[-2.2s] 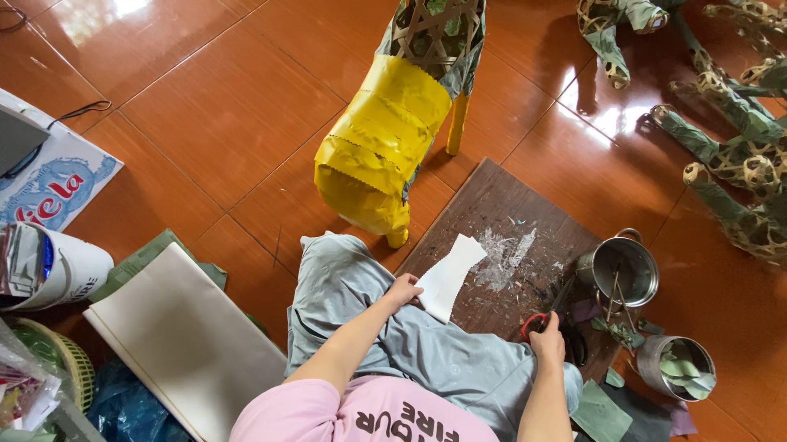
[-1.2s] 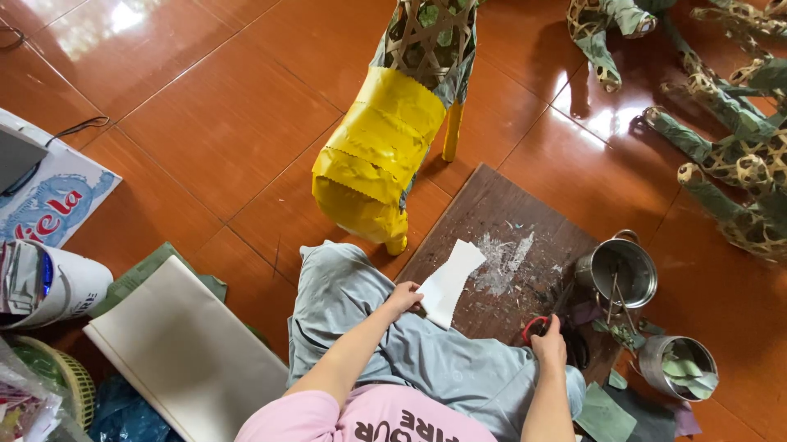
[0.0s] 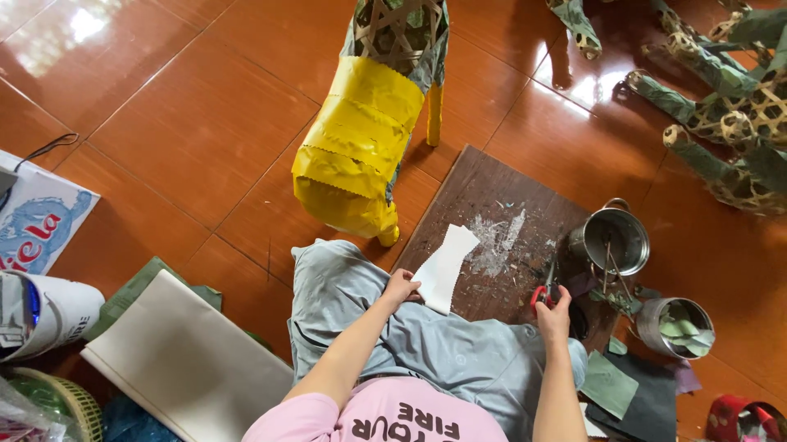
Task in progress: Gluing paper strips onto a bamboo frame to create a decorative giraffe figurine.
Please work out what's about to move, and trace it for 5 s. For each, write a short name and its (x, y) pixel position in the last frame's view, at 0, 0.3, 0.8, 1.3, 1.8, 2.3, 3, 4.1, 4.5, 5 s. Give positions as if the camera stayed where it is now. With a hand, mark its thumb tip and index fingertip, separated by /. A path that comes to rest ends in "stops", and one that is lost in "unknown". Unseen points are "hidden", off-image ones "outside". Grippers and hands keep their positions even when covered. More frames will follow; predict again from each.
red-handled scissors: (546, 286) (526, 308) (492, 328) (484, 300) (485, 284) (482, 282) (530, 270) (532, 262) stops
wooden glue brush: (606, 266) (606, 266) (606, 266) (606, 266) (606, 266) (606, 266) (606, 266) (573, 246) (583, 239) (485, 260)
shorter yellow paper strip with white back: (444, 264) (447, 258) (479, 231) (473, 228) (472, 235) (474, 237) (502, 225) stops
small yellow paper piece with white back: hidden hidden hidden hidden hidden hidden (426, 280) hidden hidden (446, 211)
left hand: (423, 280)/(416, 273) (430, 273)/(429, 264) (477, 226)/(477, 221) (472, 217)/(473, 212) (470, 225)/(472, 218) (472, 229)/(478, 220) (426, 270)/(427, 271) (399, 208)/(391, 198) (407, 220)/(403, 213) (441, 215)/(444, 203)
right hand: (537, 302)/(562, 284) (506, 318)/(521, 300) (487, 336)/(471, 332) (479, 314)/(460, 301) (465, 295)/(459, 283) (460, 289)/(458, 283) (525, 265)/(533, 267) (563, 271)/(551, 270) (570, 266)/(565, 257) (506, 303)/(500, 292)

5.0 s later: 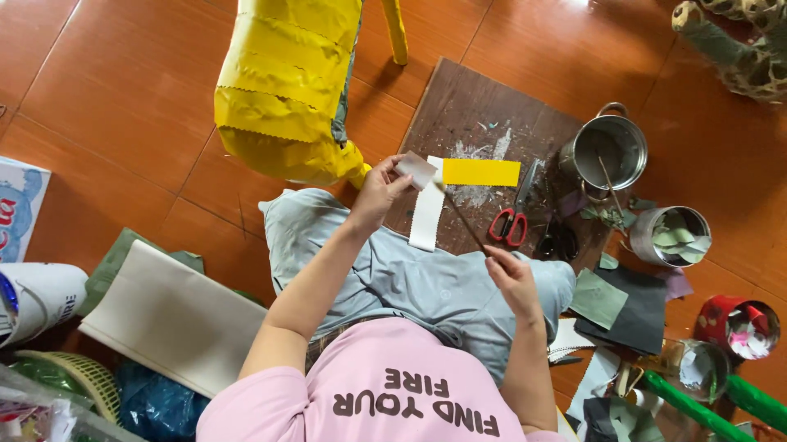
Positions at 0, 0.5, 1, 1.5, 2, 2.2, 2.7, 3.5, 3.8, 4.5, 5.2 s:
wooden glue brush: (462, 219) (438, 218) (441, 219) (442, 216) (460, 215) (442, 201) (509, 196) (612, 187) stops
small yellow paper piece with white back: (416, 169) (416, 179) (409, 174) (409, 180) (408, 176) (413, 185) (400, 169) (392, 182) (356, 146) stops
left hand: (410, 175)/(413, 160) (411, 198)/(417, 168) (404, 191)/(408, 161) (403, 190)/(408, 164) (403, 185)/(407, 160) (406, 193)/(413, 168) (393, 178)/(397, 155) (373, 207)/(381, 195) (347, 166)/(341, 164) (350, 143)/(351, 135) (347, 148)/(347, 135)
right hand: (490, 259)/(485, 247) (469, 255)/(466, 242) (469, 255)/(468, 243) (466, 254)/(465, 241) (478, 256)/(477, 244) (465, 247)/(464, 234) (512, 251)/(510, 242) (410, 180)/(408, 176) (374, 139)/(373, 140) (360, 138)/(362, 138) (355, 150)/(356, 128)

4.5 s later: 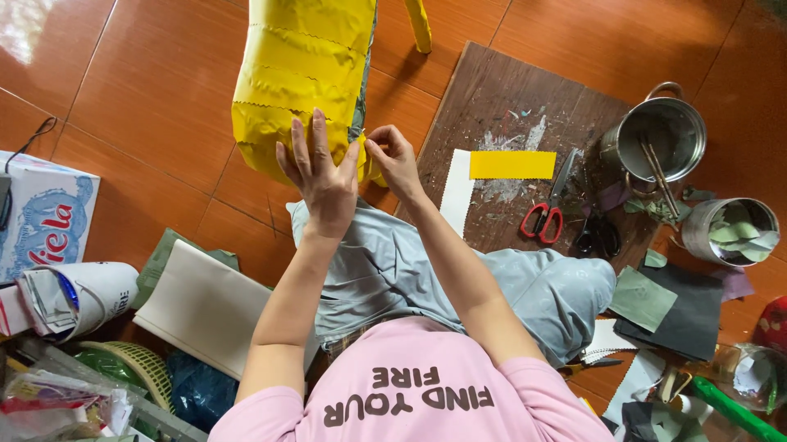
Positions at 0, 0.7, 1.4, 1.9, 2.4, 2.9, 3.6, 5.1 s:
small yellow paper piece with white back: (362, 152) (355, 152) (356, 151) (355, 156) (354, 154) (347, 158) (345, 155) hidden
left hand: (353, 150)/(354, 142) (351, 156)/(350, 142) (351, 158)/(350, 142) (347, 152)/(344, 145) (346, 158)/(344, 140) (313, 168)/(317, 139) (182, 145)/(204, 113) (395, 213)/(402, 215)
right hand: (367, 140)/(369, 139) (362, 154)/(360, 132) (365, 157)/(366, 141) (369, 153)/(368, 146) (364, 156)/(368, 148) (356, 166)/(348, 151) (368, 162)/(368, 135) (429, 228)/(436, 215)

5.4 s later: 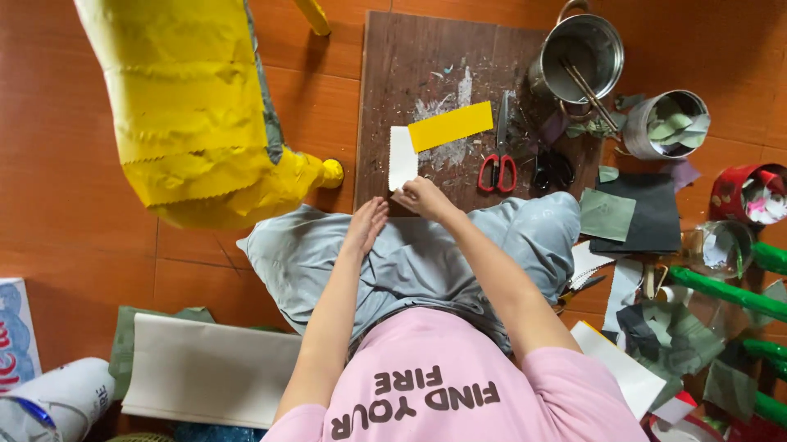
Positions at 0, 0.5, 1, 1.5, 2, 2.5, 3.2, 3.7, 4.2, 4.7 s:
wooden glue brush: (590, 96) (590, 96) (590, 96) (590, 96) (582, 106) (585, 101) (584, 111) (549, 119) (466, 141) (433, 170)
shorter yellow paper strip with white back: (450, 126) (458, 118) (489, 120) hidden hidden hidden hidden hidden hidden hidden
long yellow paper strip with white back: (402, 158) (396, 177) (397, 187) (392, 195) (407, 213) (405, 212) (401, 209) (392, 201) (385, 186) (399, 172)
left hand: (373, 196)/(382, 196) (388, 208)/(391, 200) (388, 215)/(391, 208) (396, 213)/(393, 204) (403, 221)/(407, 210) (404, 221)/(405, 209) (401, 219)/(402, 208) (396, 215)/(392, 205) (395, 194)/(401, 195) (407, 192)/(410, 189)
right hand: (397, 196)/(405, 193) (405, 150)/(420, 135) (491, 150)/(494, 144) (615, 235)/(623, 233) (580, 118)/(591, 112) (591, 128)/(597, 119) (589, 135)/(590, 124) (554, 133)/(541, 139) (497, 162)/(490, 164) (461, 188)/(461, 179)

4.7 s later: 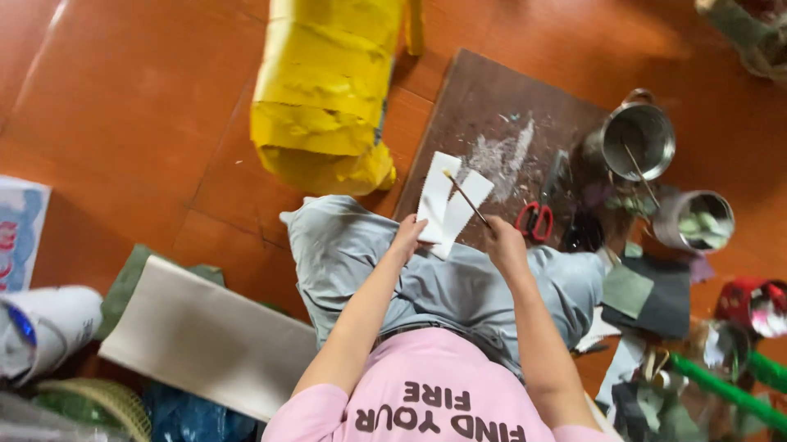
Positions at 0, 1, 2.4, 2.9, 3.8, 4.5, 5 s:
wooden glue brush: (470, 203) (462, 254) (481, 187) (608, 186) (615, 156) stops
long yellow paper strip with white back: (437, 196) (441, 182) (440, 199) (434, 215) (430, 202) outside outside
left hand: (429, 219)/(431, 218) (426, 212)/(433, 213) (426, 224)/(434, 224) (423, 236)/(432, 235) (429, 187)/(429, 180) outside outside
right hand: (485, 227)/(486, 220) (483, 283)/(480, 278) (478, 216)/(474, 206) (600, 192)/(591, 189) (447, 192)/(443, 181) outside outside

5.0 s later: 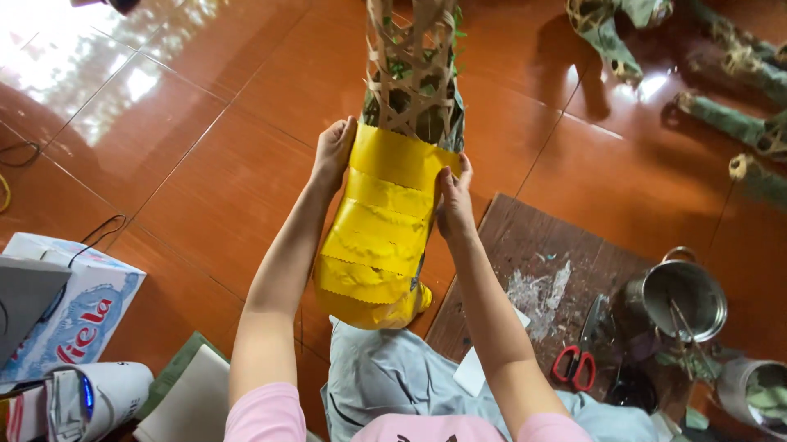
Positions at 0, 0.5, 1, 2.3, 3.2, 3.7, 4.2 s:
wooden glue brush: (676, 329) (676, 329) (676, 329) (676, 329) (633, 289) (652, 274) (506, 319)
long yellow paper strip with white back: (403, 157) (398, 159) (394, 167) (395, 134) (395, 134) (395, 134) hidden
long yellow paper strip with white back: (475, 366) (475, 366) (475, 366) (461, 314) (458, 311) (466, 315) (469, 311)
left hand: (354, 118)/(360, 138) (353, 127)/(353, 124) (322, 143)/(351, 131) (454, 337)/(463, 331) (451, 327)/(457, 322) (461, 329)/(466, 326) (464, 331)/(469, 328)
right hand: (447, 168)/(458, 155) (457, 176)/(465, 157) (439, 200)/(452, 168) (569, 317)/(575, 314) (617, 310)/(603, 307) (635, 303)/(621, 297) (530, 348)/(520, 332)

